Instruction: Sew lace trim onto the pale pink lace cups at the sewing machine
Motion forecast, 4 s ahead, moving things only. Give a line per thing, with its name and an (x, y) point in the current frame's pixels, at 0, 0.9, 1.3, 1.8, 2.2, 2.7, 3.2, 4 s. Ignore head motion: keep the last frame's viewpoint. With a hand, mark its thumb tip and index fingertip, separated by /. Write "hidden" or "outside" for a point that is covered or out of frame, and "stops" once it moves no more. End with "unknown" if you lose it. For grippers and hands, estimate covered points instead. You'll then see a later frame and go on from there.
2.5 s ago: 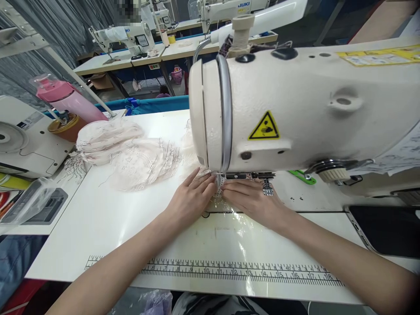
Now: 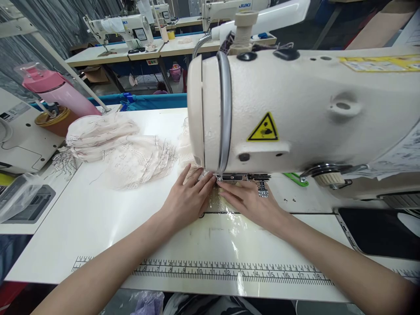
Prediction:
pale pink lace cup: (201, 175) (197, 172) (191, 167) stops
pale pink lace cup: hidden hidden (149, 160) (143, 161) (133, 162) (125, 161) (128, 161) (136, 179)
left hand: (210, 193)/(215, 179) (211, 192)/(216, 177) (150, 159)/(145, 165) (139, 165)/(128, 166) (116, 154)/(106, 162) (106, 155)/(93, 159) (110, 155)/(109, 156) (145, 156)/(148, 150)
right hand: (223, 193)/(217, 183) (228, 189)/(222, 175) (229, 192)/(222, 178) (229, 186)/(221, 176) (230, 184)/(224, 178) (230, 184)/(228, 180) (230, 185)/(227, 182) (219, 206)/(209, 204)

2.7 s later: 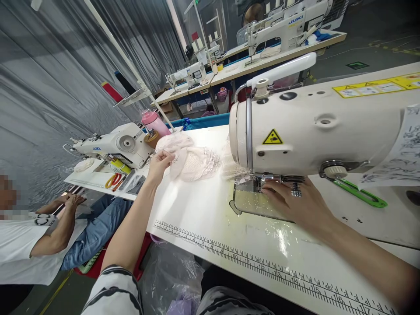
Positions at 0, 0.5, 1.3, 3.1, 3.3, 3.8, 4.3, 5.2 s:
pale pink lace cup: (188, 163) (189, 163) (191, 177) hidden hidden (254, 266) outside (254, 226)
left hand: (179, 157)/(172, 160) (181, 158)/(179, 159) (199, 161)/(200, 157) unknown
right hand: (268, 187)/(266, 185) (268, 188)/(266, 186) (255, 204)/(246, 200) (197, 191)/(194, 190) (195, 198)/(190, 182) (232, 298)/(236, 244) (282, 298)/(270, 289) (283, 195)/(266, 188)

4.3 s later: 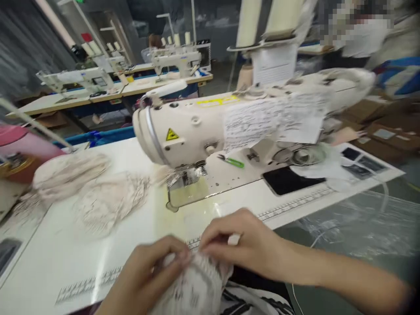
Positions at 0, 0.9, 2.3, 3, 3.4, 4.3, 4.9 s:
pale pink lace cup: (196, 284) (188, 215) (185, 208) (178, 195) (178, 190) stops
right hand: (201, 247)/(197, 249) (201, 180)/(190, 180) (198, 176)/(184, 175) (198, 188)/(196, 196) (195, 200)/(195, 197) (192, 198)/(189, 193) (192, 195)/(188, 196)

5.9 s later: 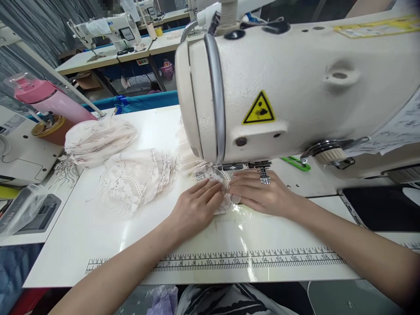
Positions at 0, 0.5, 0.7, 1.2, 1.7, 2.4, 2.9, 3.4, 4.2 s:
pale pink lace cup: (217, 186) (209, 180) (209, 178) (212, 180) (213, 181) (208, 176) stops
left hand: (215, 199)/(225, 196) (196, 194)/(212, 189) (196, 195)/(211, 188) (201, 195)/(217, 177) (216, 197)/(221, 179) (216, 192)/(223, 177) (206, 190)/(219, 181) (209, 193)/(218, 178) (219, 192)/(221, 176)
right hand: (235, 190)/(229, 191) (226, 192)/(220, 196) (226, 190)/(218, 193) (230, 186)/(222, 189) (234, 181)/(227, 182) (232, 178)/(225, 178) (231, 183)/(220, 186) (230, 184)/(224, 191) (235, 178)/(226, 179)

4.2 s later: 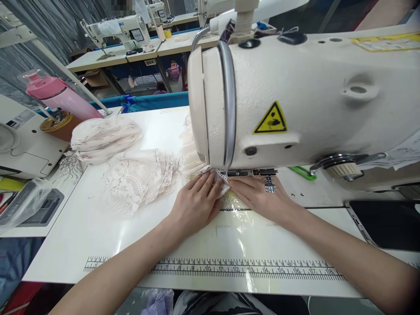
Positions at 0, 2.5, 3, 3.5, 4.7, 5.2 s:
pale pink lace cup: (211, 179) (210, 177) (208, 174) (202, 170) stops

